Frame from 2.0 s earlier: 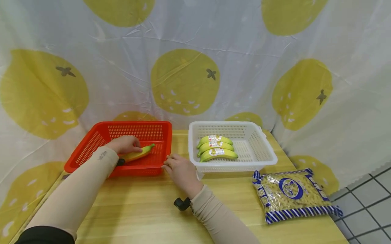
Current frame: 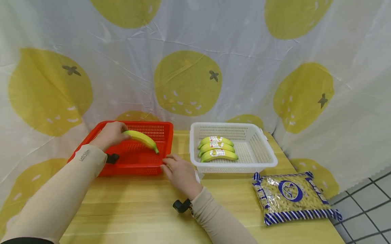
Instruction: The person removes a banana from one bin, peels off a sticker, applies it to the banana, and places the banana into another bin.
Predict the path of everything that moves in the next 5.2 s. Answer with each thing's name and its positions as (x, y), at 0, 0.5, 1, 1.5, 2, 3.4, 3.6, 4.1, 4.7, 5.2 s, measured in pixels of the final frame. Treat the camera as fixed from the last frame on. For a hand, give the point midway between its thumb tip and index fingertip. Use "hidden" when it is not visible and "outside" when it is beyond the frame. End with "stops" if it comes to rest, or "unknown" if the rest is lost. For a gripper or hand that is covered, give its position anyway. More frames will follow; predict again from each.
yellow banana with green stem: (141, 138) (154, 138) (177, 174) (182, 202) stops
white sticker backing strip: (198, 178) (198, 178) (198, 178) (198, 178) (198, 178) (179, 177) (179, 177) (177, 172) (180, 173) (181, 173)
left hand: (124, 136) (128, 144) (155, 182) (163, 207) (164, 209) (180, 178) (180, 177) (178, 171) (181, 177) (188, 186)
right hand: (158, 163) (186, 156) (194, 178) (199, 207) (198, 188) (191, 179) (189, 182) stops

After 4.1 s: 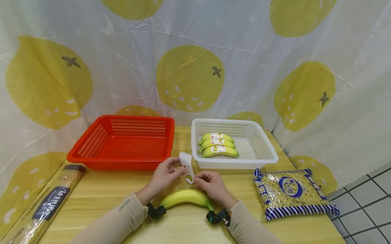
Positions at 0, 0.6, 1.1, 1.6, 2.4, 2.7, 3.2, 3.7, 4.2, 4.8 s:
left hand: (180, 166) (183, 173) (190, 181) (188, 182) stops

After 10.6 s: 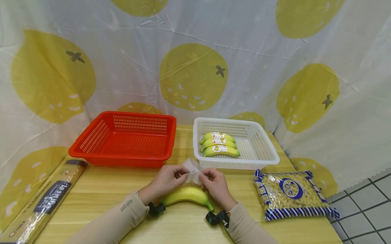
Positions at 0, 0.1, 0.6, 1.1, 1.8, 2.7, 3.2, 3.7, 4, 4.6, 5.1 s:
small printed fruit sticker: (194, 176) (194, 176) (194, 176) (194, 177) (190, 176) (188, 191) stops
left hand: (185, 177) (185, 177) (183, 175) (181, 172) (179, 183) (180, 188) (179, 193) (180, 192) (179, 189) (180, 194) (181, 195)
right hand: (195, 177) (195, 177) (195, 176) (195, 177) (193, 175) (187, 188) (186, 191) (185, 188) (188, 188) (187, 196) (186, 195)

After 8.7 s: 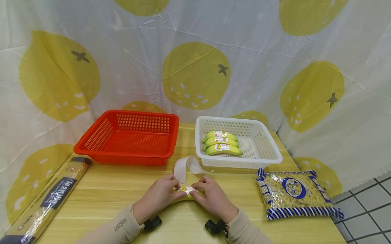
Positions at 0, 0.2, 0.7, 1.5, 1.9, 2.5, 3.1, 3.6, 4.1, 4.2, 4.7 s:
yellow banana with green stem: (188, 194) (188, 194) (188, 194) (188, 194) (193, 198) (223, 204) (233, 145) (223, 150) (220, 154) (220, 154) hidden
small printed fruit sticker: (188, 190) (188, 190) (189, 191) (188, 190) (195, 195) (224, 201) (237, 143) (223, 146) (222, 154) (221, 153) hidden
left hand: (179, 195) (181, 192) (182, 192) (178, 194) (186, 171) (198, 155) stops
right hand: (186, 192) (186, 191) (185, 191) (189, 194) (202, 199) (231, 205) (242, 152) (235, 149) (233, 154) (232, 155) unknown

